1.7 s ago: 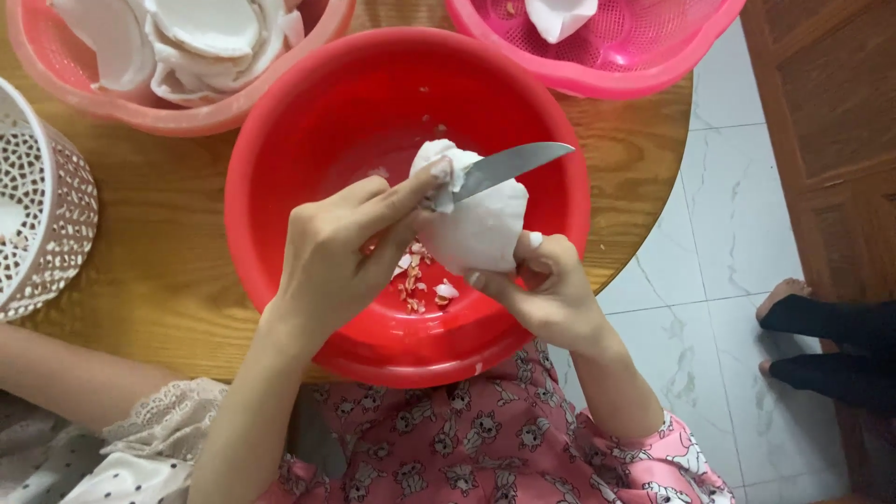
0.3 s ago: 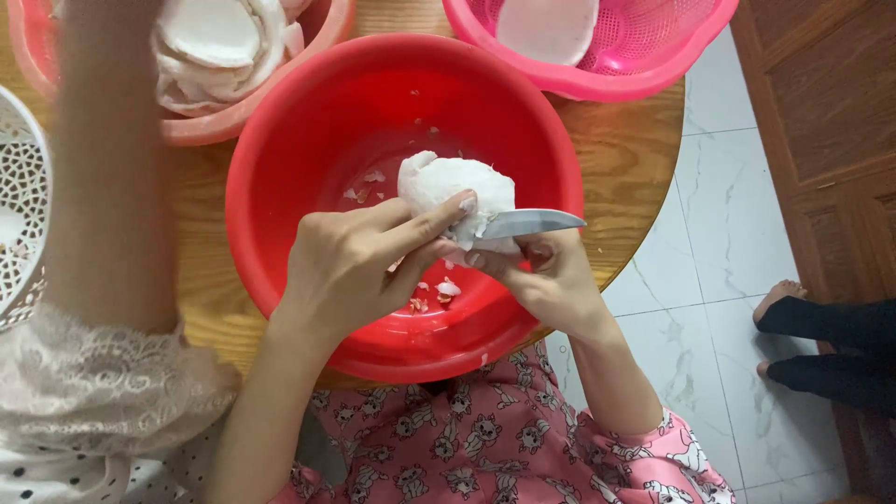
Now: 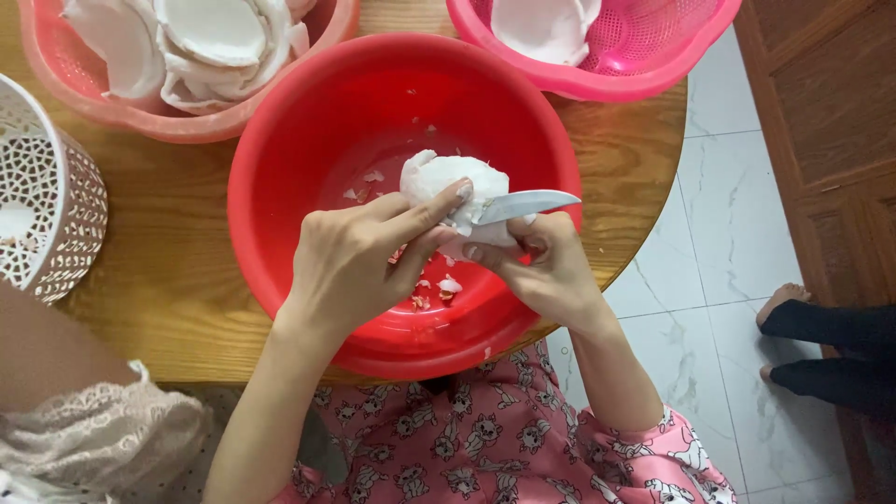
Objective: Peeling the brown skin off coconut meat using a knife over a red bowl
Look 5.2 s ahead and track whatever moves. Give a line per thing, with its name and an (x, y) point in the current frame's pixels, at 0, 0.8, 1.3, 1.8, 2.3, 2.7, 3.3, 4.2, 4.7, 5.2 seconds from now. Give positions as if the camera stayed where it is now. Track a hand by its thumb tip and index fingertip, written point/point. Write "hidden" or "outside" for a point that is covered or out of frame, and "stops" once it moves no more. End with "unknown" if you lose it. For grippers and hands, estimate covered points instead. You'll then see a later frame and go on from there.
knife with yellow handle: (479, 213) (467, 185) (481, 233) (482, 224) (471, 207) (476, 234) (482, 242) (447, 56) (402, 93) (404, 98)
curved white coconut piece: (456, 197) (473, 206) (467, 192) (468, 190) (469, 204) (462, 199) (452, 198) (482, 193) (479, 197) (475, 207)
left hand: (446, 229)/(459, 184) (425, 214)/(433, 160) (448, 239)/(458, 190) (443, 230)/(460, 199) (424, 218)/(434, 171) (438, 241)/(448, 189) (436, 242)/(455, 214) (401, 130)/(422, 62) (422, 153)/(419, 160) (426, 184)/(429, 154)
right hand: (465, 248)/(462, 238) (478, 242)/(477, 211) (477, 244)/(478, 204) (477, 237)/(474, 224) (470, 255)/(470, 232) (471, 253)/(471, 253) (472, 262)/(474, 260) (482, 228)/(481, 179) (479, 237)/(477, 190) (484, 241)/(476, 212)

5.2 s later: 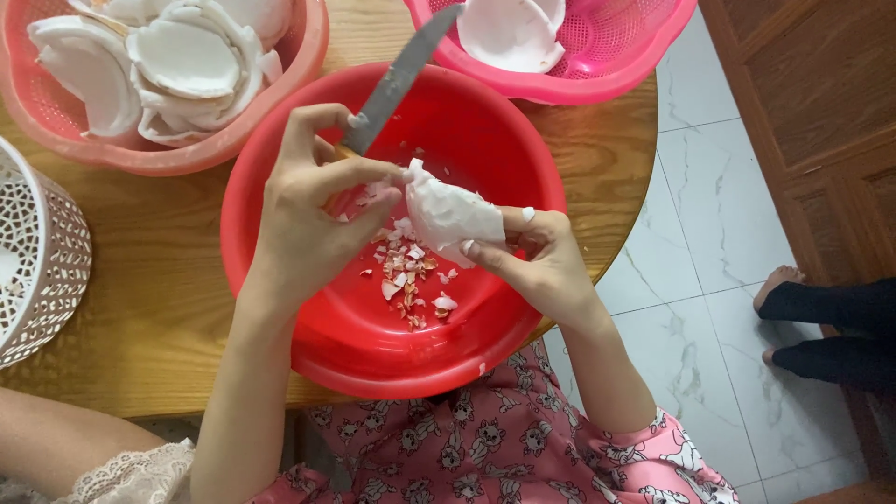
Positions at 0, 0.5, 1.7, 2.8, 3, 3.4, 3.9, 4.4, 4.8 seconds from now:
knife with yellow handle: (372, 118) (473, 226) (471, 212) (474, 218) (464, 224) (405, 251) (454, 242) (478, 266) (484, 264)
curved white coconut piece: (452, 217) (463, 198) (477, 184) (489, 151) (486, 165) (485, 234) (485, 192) (513, 189) (520, 183)
red plastic bowl: (393, 231) (393, 231) (393, 231) (373, 149) (373, 156) (372, 259) stops
left hand: (402, 198)/(401, 170) (445, 238)/(443, 164) (436, 227)/(448, 172) (452, 228)/(451, 161) (446, 235)/(439, 171) (389, 277)/(362, 209) (433, 261)/(409, 186) (448, 282)/(436, 213) (452, 282)/(440, 214)
right hand: (463, 250)/(453, 222) (463, 238)/(453, 212) (474, 236)/(465, 230) (460, 214)/(443, 202) (460, 227)/(443, 210) (468, 280)/(441, 277) (466, 243)/(466, 260) (494, 239)/(468, 227) (499, 239)/(473, 224)

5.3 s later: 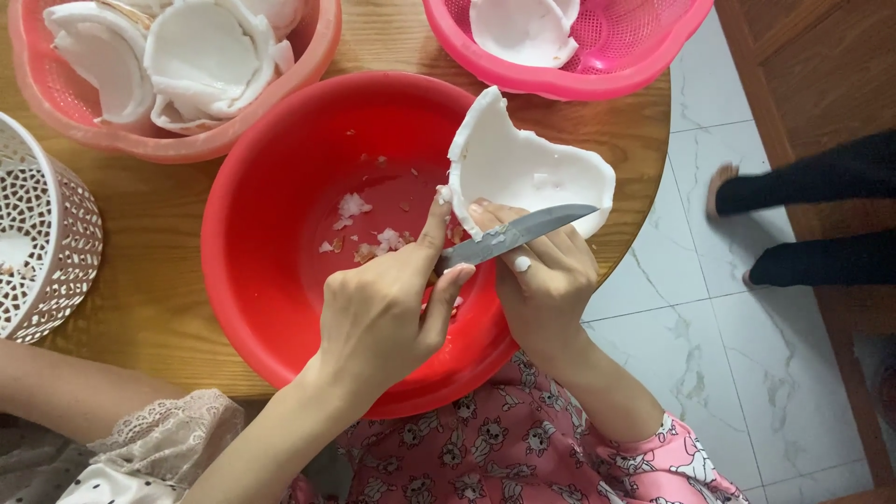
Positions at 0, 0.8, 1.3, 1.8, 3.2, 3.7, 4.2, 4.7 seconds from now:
knife with yellow handle: (487, 244) (489, 236) (480, 220) (473, 208) (359, 151) (271, 120) (258, 143) (375, 149)
curved white coconut piece: (525, 172) (527, 170) (515, 167) (511, 180) (489, 173) (436, 175) (441, 242) (440, 252)
left hand: (460, 265)/(441, 199) (466, 260)/(438, 190) (454, 248)/(428, 179) (443, 236)/(424, 173) (374, 188)/(268, 91) (349, 165)/(353, 192) (393, 180)/(395, 156) (405, 182)/(400, 167)
right hand: (498, 222)/(474, 214) (498, 221)/(478, 213) (492, 215)/(472, 221) (510, 229)/(478, 242) (493, 226)/(463, 240) (503, 236)/(556, 169) (464, 203)/(371, 256) (474, 240)/(418, 208)

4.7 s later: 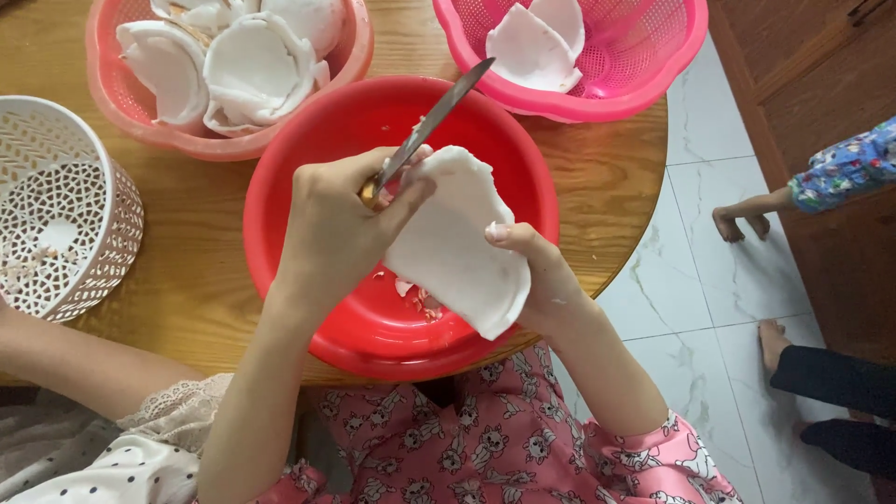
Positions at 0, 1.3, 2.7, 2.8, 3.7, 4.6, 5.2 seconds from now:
knife with yellow handle: (406, 150) (367, 162) (441, 199) (440, 197) (483, 248) (447, 196) (482, 247)
curved white coconut piece: (456, 244) (497, 210) (487, 192) (496, 190) (492, 199) (479, 213) (486, 192)
left hand: (431, 180)/(426, 166) (361, 195)/(344, 210) (442, 235)/(444, 216) (433, 228)/(436, 188) (454, 265)/(462, 218) (410, 224)/(425, 181) (446, 254)/(467, 212)
right hand: (488, 231)/(438, 207) (563, 166)/(486, 180) (519, 219)/(494, 182) (515, 212)/(495, 178) (527, 199)/(500, 187) (521, 211)/(486, 189) (535, 197)/(485, 188)

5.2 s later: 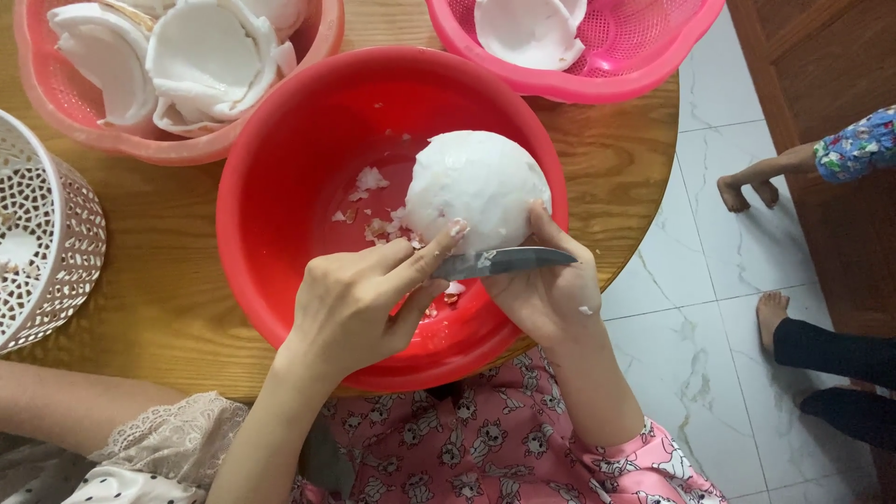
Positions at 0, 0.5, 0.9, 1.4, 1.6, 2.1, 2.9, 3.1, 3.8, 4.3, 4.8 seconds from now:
knife with yellow handle: (473, 263) (475, 242) (418, 205) (466, 269) (463, 266) (445, 242) (474, 252) (458, 234) (365, 241) (328, 145) (420, 162)
curved white coconut piece: (477, 196) (476, 192) (483, 191) (498, 203) (491, 202) (475, 218) (465, 207) (466, 199) (471, 233) (448, 202) (487, 182)
red plastic bowl: (392, 218) (392, 218) (392, 218) (392, 218) (392, 218) (392, 218) (372, 172) (387, 172) (379, 264) stops
left hand: (433, 270)/(455, 225) (417, 251)/(456, 227) (386, 239)/(385, 188) (434, 274)/(443, 227) (427, 273)/(436, 229) (403, 258)/(401, 216) (450, 267)/(463, 230) (435, 258)/(440, 216) (353, 290)/(335, 218) (407, 227)/(387, 116) (392, 199)/(394, 122)
right hand: (533, 201)/(476, 190) (529, 219)/(518, 217) (544, 204)/(508, 173) (519, 224)/(489, 203) (519, 222)/(507, 220) (500, 241)/(479, 205) (498, 191)/(483, 194) (510, 215)/(490, 211) (470, 274)/(472, 216) (459, 269)/(450, 223) (507, 209)/(490, 163)

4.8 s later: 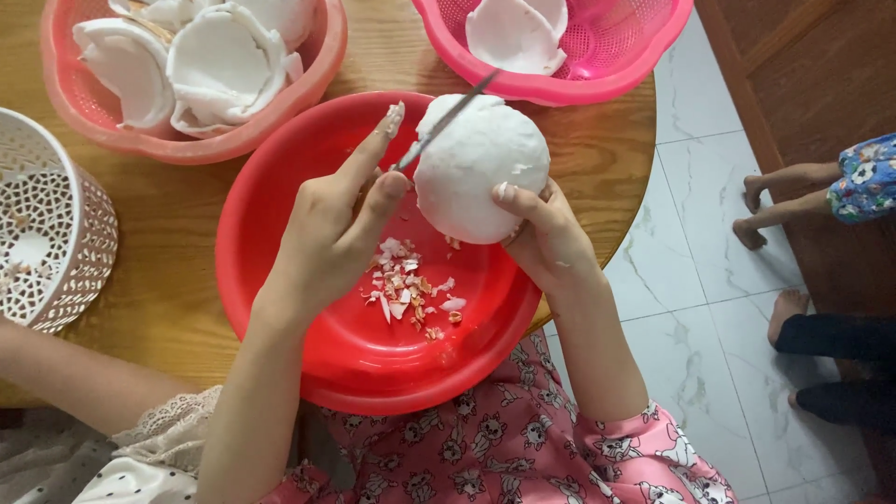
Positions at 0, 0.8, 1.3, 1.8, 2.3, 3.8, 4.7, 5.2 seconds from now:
knife with yellow handle: (420, 146) (470, 212) (463, 186) (475, 212) (462, 185) (482, 241) (479, 242) (486, 234)
curved white coconut piece: (480, 169) (493, 172) (482, 190) (488, 178) (495, 174) (499, 194) (504, 189) (502, 187)
left hand: (396, 177)/(396, 112) (445, 222)/(459, 167) (430, 203)/(445, 164) (450, 225)/(460, 169) (431, 208)/(430, 148) (449, 244)/(475, 202) (449, 242)/(473, 196) (450, 232)/(474, 198)
right hand: (499, 190)/(482, 155) (529, 190)/(512, 165) (523, 198)/(490, 172) (506, 228)/(497, 175) (516, 217)/(494, 167) (532, 208)/(492, 170) (525, 220)/(505, 176) (527, 222)/(506, 169)

